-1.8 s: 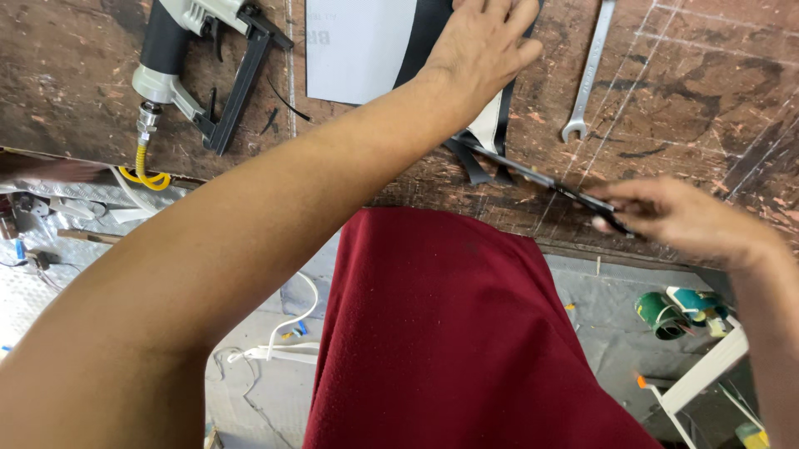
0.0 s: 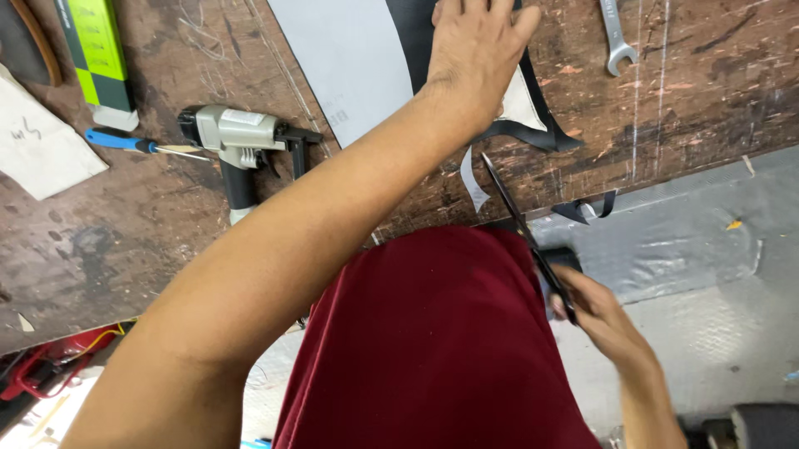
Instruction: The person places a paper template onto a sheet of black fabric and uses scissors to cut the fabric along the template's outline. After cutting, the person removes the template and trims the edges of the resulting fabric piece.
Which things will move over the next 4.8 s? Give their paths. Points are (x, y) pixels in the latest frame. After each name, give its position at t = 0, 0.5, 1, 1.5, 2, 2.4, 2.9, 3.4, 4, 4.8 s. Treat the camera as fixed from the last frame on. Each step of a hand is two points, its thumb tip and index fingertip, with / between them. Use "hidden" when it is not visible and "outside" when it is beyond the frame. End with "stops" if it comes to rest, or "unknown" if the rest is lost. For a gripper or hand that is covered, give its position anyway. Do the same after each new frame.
black-handled tailor's scissors: (529, 239) (495, 225) (487, 225) (491, 233) (477, 142) (475, 134) (468, 126) (463, 111) (498, 216) outside
right hand: (554, 302)/(540, 270) (503, 275)/(500, 249) (490, 270)/(487, 245) (497, 261)/(489, 239) (500, 250)/(495, 248) (497, 235)/(498, 244) (487, 223)/(479, 223) (482, 207)/(474, 209) (515, 249)/(503, 228) (798, 25)/outside

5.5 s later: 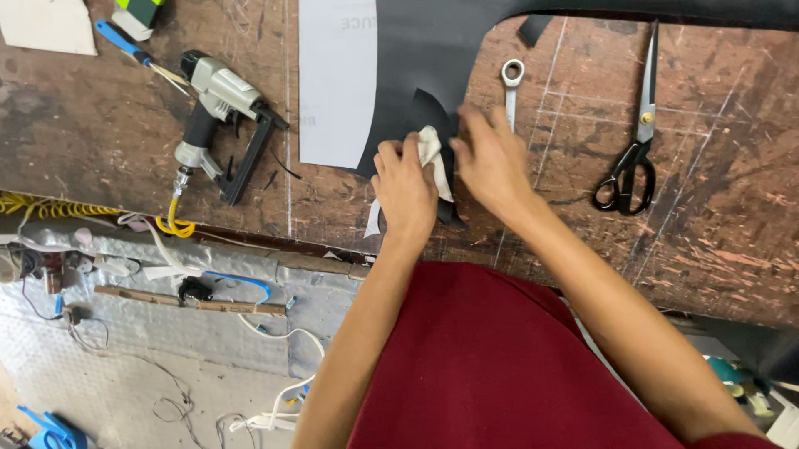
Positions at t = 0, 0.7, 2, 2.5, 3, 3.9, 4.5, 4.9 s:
black-handled tailor's scissors: (643, 135) (643, 135) (643, 135) (643, 135) (643, 135) (713, 178) (739, 268) (750, 268)
small cream paper template with handwriting: (432, 156) (424, 175) (661, 184) (684, 235) (711, 270) stops
small pointed black fabric piece with grey backing: (431, 118) (421, 118) (685, 159) (732, 208) (727, 248) (714, 251) (752, 240) (764, 245)
left hand: (429, 168)/(414, 134) (422, 176)/(399, 119) (669, 169)/(652, 138) (665, 228)/(678, 160) (719, 233)/(719, 185) (713, 234)/(698, 175) (753, 239)/(765, 171) (765, 240)/(780, 175)
right hand: (455, 144)/(464, 107) (436, 137)/(446, 115) (707, 237)/(701, 208) outside/(798, 176) outside/(785, 149) (725, 220)/(699, 213) outside/(740, 275) outside/(743, 274)

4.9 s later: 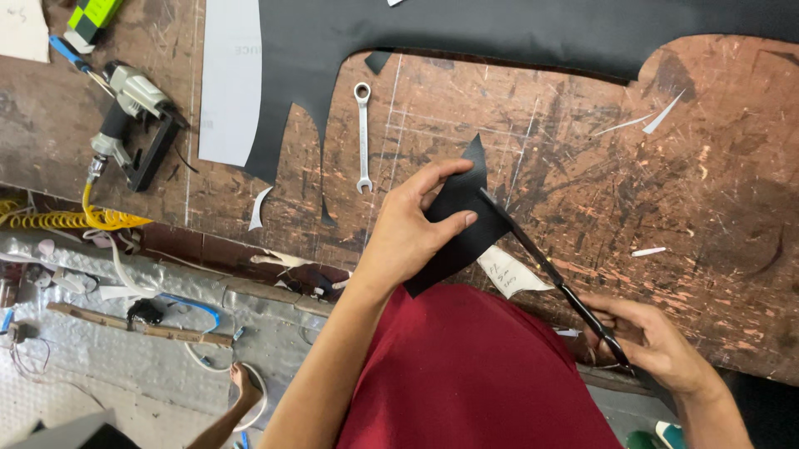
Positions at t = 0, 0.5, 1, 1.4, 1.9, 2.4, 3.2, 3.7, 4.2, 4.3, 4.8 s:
black-handled tailor's scissors: (558, 279) (559, 282) (551, 274) (542, 274) (540, 272) (538, 269) (544, 240) (535, 258) (533, 252) (531, 253) (605, 195)
small pointed black fabric piece with grey backing: (462, 218) (476, 216) (497, 216) (497, 224) (498, 233) (498, 239) (484, 230) (484, 233) (491, 246) (489, 246) (483, 248)
left hand: (474, 218)/(471, 166) (489, 218)/(490, 165) (498, 197)/(490, 156) (492, 191)/(488, 161) (495, 202)/(492, 168) (499, 210)/(497, 176) (481, 208)/(480, 174) (479, 211)/(478, 177) (488, 222)/(494, 191) (486, 223)/(491, 191) (480, 219)/(471, 175)
right hand: (609, 342)/(581, 297) (603, 350)/(577, 301) (585, 345)/(570, 303) (570, 344)/(550, 305) (562, 337)/(545, 299) (564, 332)/(544, 292) (581, 313)/(553, 281) (576, 330)/(549, 291) (557, 312)/(534, 279) (552, 314)/(531, 283) (605, 248)/(622, 225)

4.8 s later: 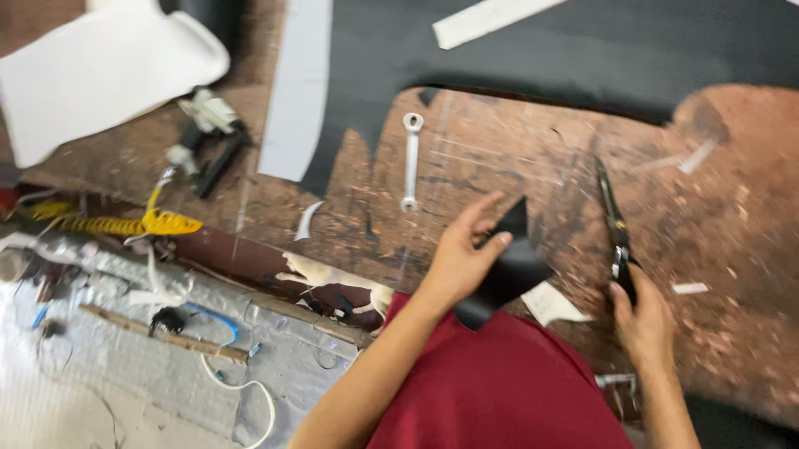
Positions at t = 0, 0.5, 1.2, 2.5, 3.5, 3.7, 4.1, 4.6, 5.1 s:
black-handled tailor's scissors: (618, 237) (614, 219) stops
small pointed black fabric piece with grey backing: (507, 268) (396, 234) (320, 71) (335, 84) (305, 79) (312, 85) (314, 91) (322, 84) (323, 69)
long curved light grey panel: (300, 75) (300, 75) (300, 75) (300, 75) (300, 75) (300, 75) (306, 91) (305, 97) (306, 86)
left hand: (506, 241)/(500, 201) (401, 210)/(402, 194) (315, 117)/(327, 113) (340, 118)/(342, 80) (321, 95)/(307, 46) (291, 109)/(287, 72) (303, 123)/(295, 96) stops
right hand: (617, 287)/(634, 267) (550, 249)/(570, 229) (355, 193)/(363, 183) (378, 149)/(387, 131) (338, 147)/(344, 126) (326, 130)/(345, 94) (330, 112)/(353, 75) (342, 91)/(351, 60) (343, 71)/(345, 36)

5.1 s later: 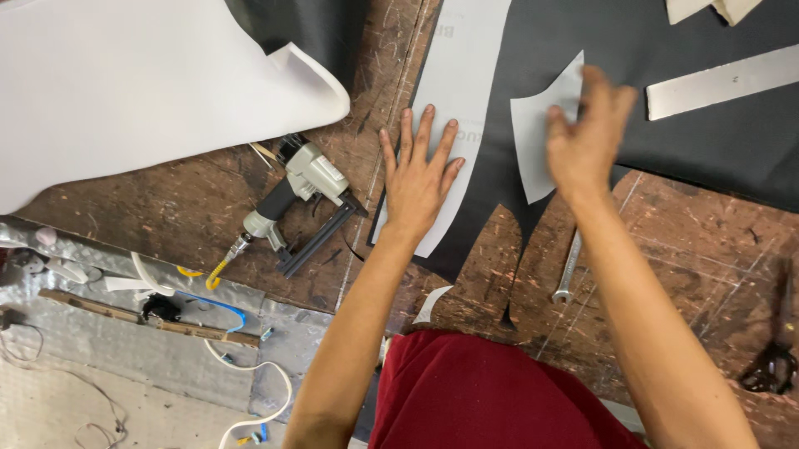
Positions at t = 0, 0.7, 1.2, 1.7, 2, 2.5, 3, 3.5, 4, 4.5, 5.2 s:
small pointed black fabric piece with grey backing: (543, 125) (537, 115) (537, 115) (537, 115) (534, 115) (543, 131) (535, 139) (547, 139) stops
long curved light grey panel: (454, 94) (436, 97) (438, 103) (437, 102) (457, 100) stops
silver combination wrench: (574, 249) (574, 249) (574, 249) (574, 249) (574, 249) (574, 249) (574, 249) (574, 249) (574, 249) (585, 239) (511, 129)
left hand: (462, 162)/(454, 122) (407, 243)/(375, 221) (391, 233)/(375, 221) (390, 235)/(376, 224) (389, 236)/(374, 225) (392, 236)/(378, 225) (460, 221)/(459, 203) (523, 173)/(511, 129) (533, 188)/(516, 130) (434, 188)/(436, 142) (419, 190)/(422, 144)
right hand: (552, 115)/(580, 69) (453, 126)/(482, 76) (453, 127)/(481, 81) (456, 124)/(485, 81) (543, 128)/(564, 95) (535, 171)/(561, 119) (535, 174)/(563, 118) (543, 185)/(564, 131) (559, 176)/(577, 135) (580, 249)/(595, 250) (516, 148)/(517, 135)

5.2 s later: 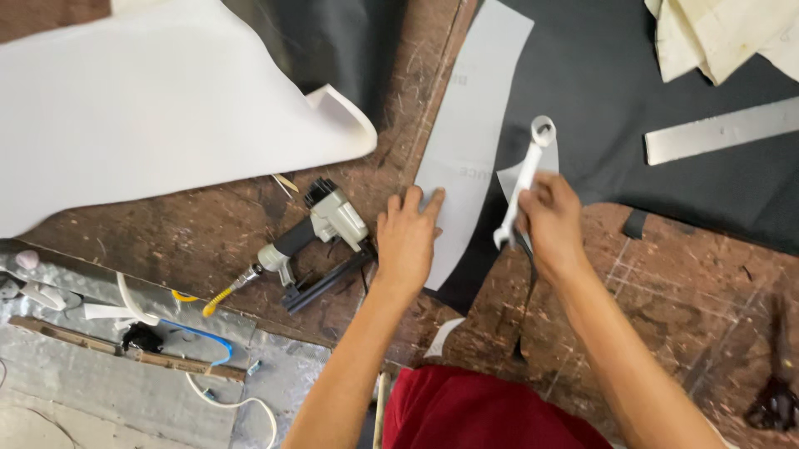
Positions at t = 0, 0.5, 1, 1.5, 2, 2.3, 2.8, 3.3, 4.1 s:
silver combination wrench: (523, 182) (488, 116) stops
left hand: (435, 233)/(440, 191) (440, 235)/(445, 192) (443, 333)/(450, 310) (343, 353)/(338, 335) (374, 249)/(386, 233) (430, 215)/(456, 177) (432, 224)/(466, 173) (424, 232)/(463, 174) (420, 236)/(465, 173)
right hand: (524, 197)/(524, 185) (524, 165)/(526, 158) (731, 376)/(723, 369) unknown

